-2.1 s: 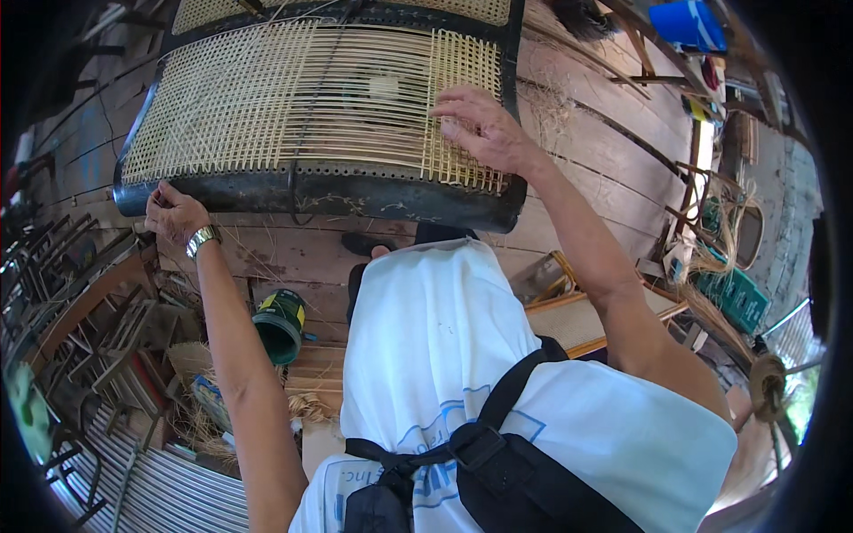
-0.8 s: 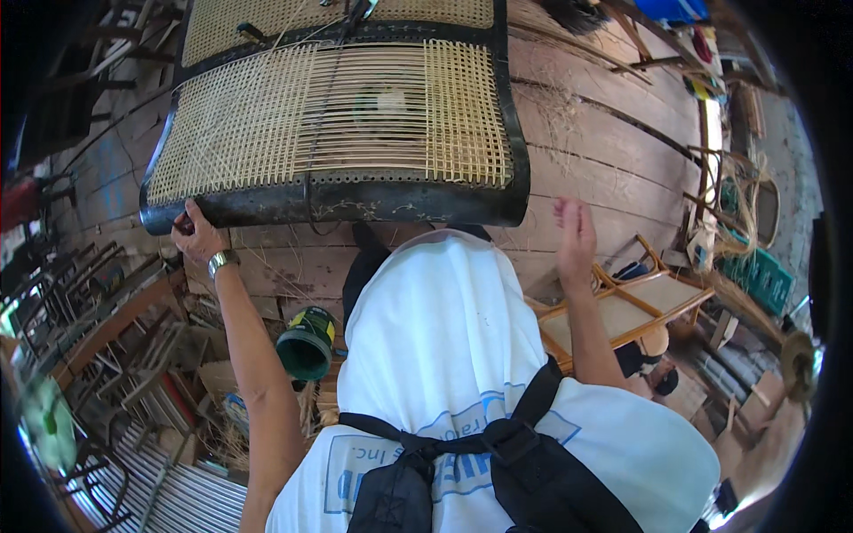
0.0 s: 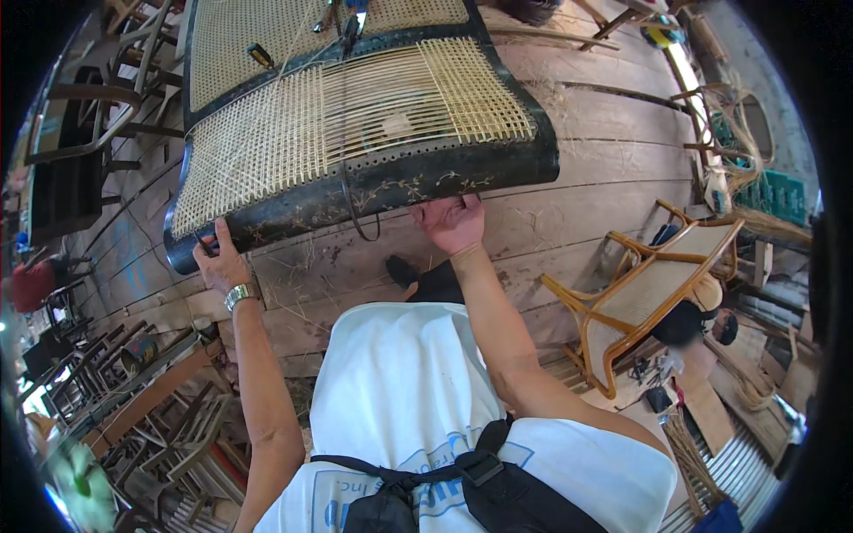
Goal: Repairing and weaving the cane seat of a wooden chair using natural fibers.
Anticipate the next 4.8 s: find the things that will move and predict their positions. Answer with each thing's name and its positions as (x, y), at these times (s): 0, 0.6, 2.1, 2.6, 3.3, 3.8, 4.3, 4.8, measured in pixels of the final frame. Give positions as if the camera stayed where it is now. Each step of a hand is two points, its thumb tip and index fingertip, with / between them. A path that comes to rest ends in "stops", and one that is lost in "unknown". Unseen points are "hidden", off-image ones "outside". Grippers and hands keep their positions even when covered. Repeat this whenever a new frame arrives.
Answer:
blue cloth: outside outside outside outside outside outside outside (400, 40)
small pointed steel knife: (209, 247) (219, 243) hidden (256, 158) (198, 114) (214, 201) (238, 272) (241, 173)
long cane strand: hidden hidden (287, 71) (324, 17) (453, 156) (411, 173) (372, 190) (430, 164)
left hand: (221, 217)/(215, 241) (227, 216)/(220, 239) (274, 120)/(271, 123) (264, 153)/(267, 152) (214, 120)/(225, 131) (201, 220)/(200, 229) (249, 274)/(258, 281) (263, 166)/(272, 178)
right hand: (471, 181)/(441, 168) (429, 177)/(413, 178) (380, 100)/(379, 96) (297, 113)/(295, 106) (668, 256)/(669, 255) (704, 140)/(707, 134) (370, 7)/outside (427, 28)/(424, 28)

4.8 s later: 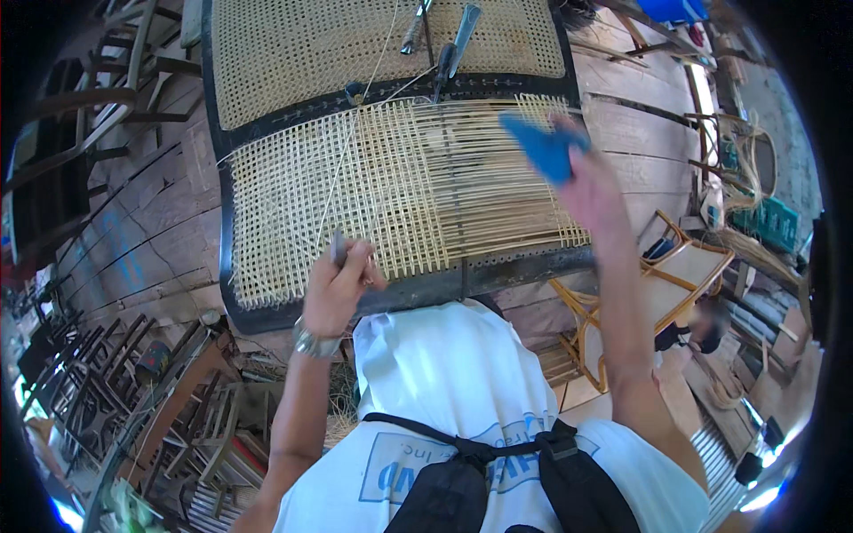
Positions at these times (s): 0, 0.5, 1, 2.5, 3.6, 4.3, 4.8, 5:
blue cloth: (546, 147) (571, 297) (654, 209) (489, 92) (389, 121) (394, 145) (411, 110) (397, 240)
small pointed steel knife: (339, 249) (549, 296) (397, 339) hidden hidden hidden hidden hidden
long cane strand: (536, 266) (607, 267) (519, 283) (178, 240) hidden hidden (342, 366) (341, 358)
partly woven cane strand: (346, 147) (346, 147) (346, 147) (346, 147) (346, 147) (346, 147) (421, 64) (430, 78)
left hand: (369, 247)/(377, 257) (557, 301)/(546, 301) (398, 349)/(388, 350) (182, 309)/(190, 307) (263, 349)/(268, 355) (337, 380)/(342, 383) (367, 388)/(365, 398) (363, 378)/(365, 384)
right hand: (576, 143)/(553, 112) (573, 304)/(564, 276) (670, 205)/(660, 191) (479, 95)/(486, 81) (391, 128)/(400, 114) (396, 146)/(404, 133) (412, 122)/(413, 106) (417, 240)/(409, 222)

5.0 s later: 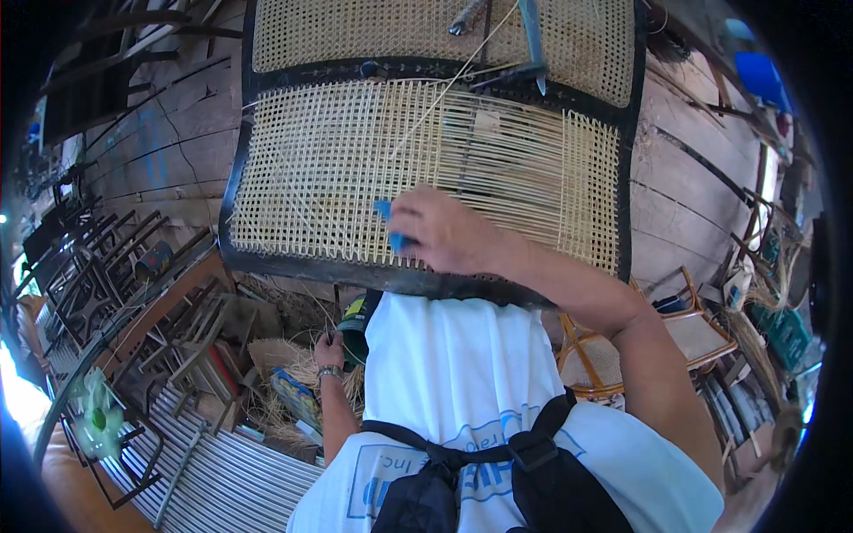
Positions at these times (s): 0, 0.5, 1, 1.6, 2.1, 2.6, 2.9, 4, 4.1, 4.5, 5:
blue cloth: (391, 224) (484, 28) (450, 104) (451, 13) (439, 19) stops
small pointed steel knife: hidden hidden hidden hidden (250, 265) (303, 169) (265, 186) (260, 237) (251, 224) (369, 245) (363, 228)
long cane strand: (324, 306) (333, 306) (333, 305) (317, 304) (195, 264) (458, 312) (453, 338) (449, 362) (458, 346) (444, 331) (434, 314)
left hand: (338, 331)/(339, 336) (341, 334)/(343, 340) (343, 333)/(345, 338) (339, 337)/(342, 342) (287, 256)/(285, 253) (330, 174)/(340, 166) (291, 184)/(307, 174) (292, 234)/(302, 235) (277, 215)/(289, 215) (400, 263)/(402, 264) (397, 243)/(403, 242)
right hand: (407, 231)/(403, 213) (468, 22)/(488, 21) (437, 114)/(450, 102) (446, 17)/outside (328, 235)/(334, 195) (498, 367)/(500, 361) (511, 392)/(513, 387) (548, 428)/(542, 430) (560, 421)/(559, 422) (524, 380)/(553, 369) (458, 362)/(458, 359)

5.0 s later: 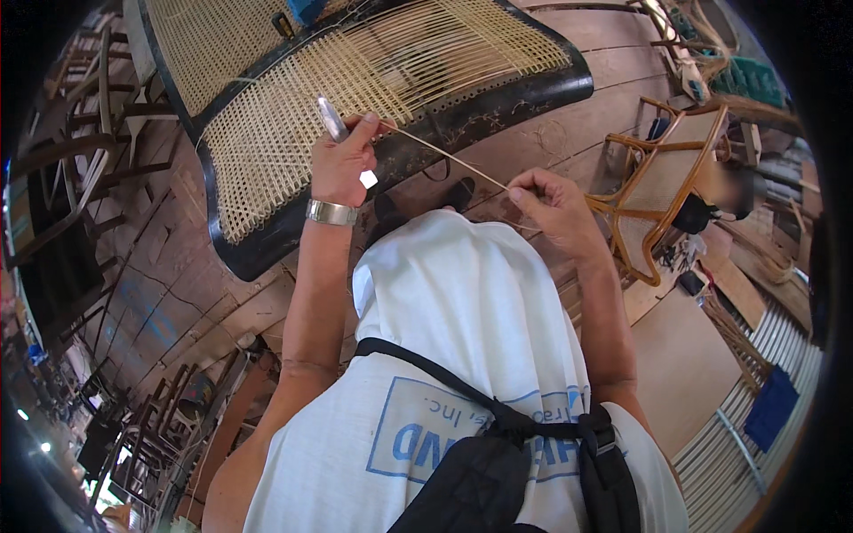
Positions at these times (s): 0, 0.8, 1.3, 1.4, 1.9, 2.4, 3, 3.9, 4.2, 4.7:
small pointed steel knife: (335, 124) (326, 99) (389, 108) (389, 106) (375, 193) (401, 200) (392, 73) (401, 66) (263, 98) (270, 91)
long cane strand: (450, 157) (488, 164) (455, 140) (453, 135) (461, 108) (471, 95) (463, 110) (460, 113) (460, 130) (454, 134)
left hand: (371, 114)/(376, 117) (365, 89)/(368, 93) (429, 111)/(431, 113) (428, 109)/(430, 111) (366, 170)/(395, 169) (429, 220)/(436, 206) (442, 82)/(449, 83) (439, 80)/(444, 84) (299, 88)/(303, 91) (304, 82)/(306, 88)
right hand: (513, 195)/(510, 196) (580, 236)/(580, 239) (479, 160)/(470, 142) (462, 159)/(451, 156) (481, 141)/(475, 142) (483, 133)/(482, 125) (475, 138)/(471, 141) (473, 135)/(469, 138) (583, 186)/(580, 188) (580, 205)/(577, 206)

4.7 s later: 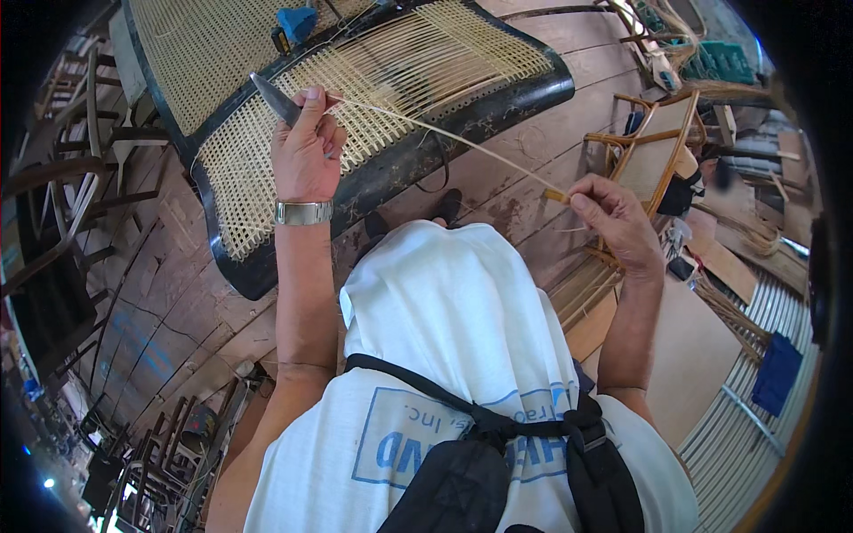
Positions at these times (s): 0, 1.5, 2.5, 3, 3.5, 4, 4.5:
small pointed steel knife: (277, 103) (248, 125) (207, 147) (205, 154) (285, 91) (480, 106) (385, 53)
long cane strand: (460, 139) (415, 125) (448, 155) (464, 163) (475, 206) (505, 148) (545, 150)
left hand: (312, 93)/(313, 99) (269, 122)/(285, 133) (235, 133)/(242, 133) (233, 137)/(245, 137) (321, 94)/(320, 95) (497, 133)/(491, 126) (386, 62)/(387, 73)
right hand: (578, 197)/(574, 198) (457, 164)/(455, 171) (602, 206)/(599, 210) (606, 210)/(604, 212) (592, 241)/(594, 235) (518, 155)/(509, 150) (545, 161)/(540, 163)

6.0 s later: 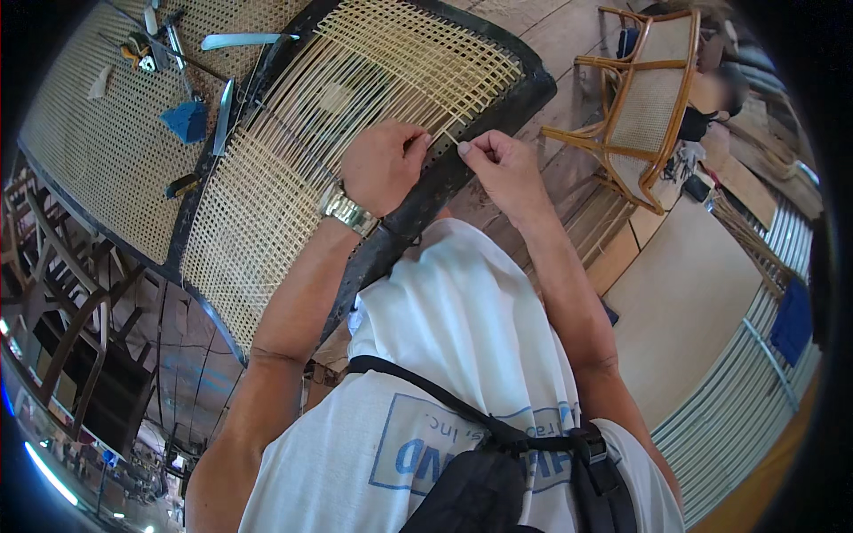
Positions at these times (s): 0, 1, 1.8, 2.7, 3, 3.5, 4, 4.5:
long cane strand: (449, 137) (442, 139) (441, 134) (435, 133) (435, 134) (431, 130) (424, 124) (441, 133)
left hand: (428, 141)/(421, 135) (430, 151)/(421, 145) (419, 141)/(413, 133) (413, 130)/(410, 122) (410, 128)/(406, 129) (406, 122)/(402, 117) (407, 111)/(405, 106) (334, 81)/(343, 73)
right hand: (464, 147)/(467, 154) (454, 144)/(461, 153) (459, 144)/(464, 145) (457, 144)/(461, 142) (455, 143)/(460, 143) (452, 140)/(457, 141) (443, 134)/(450, 135) (528, 187)/(529, 180)

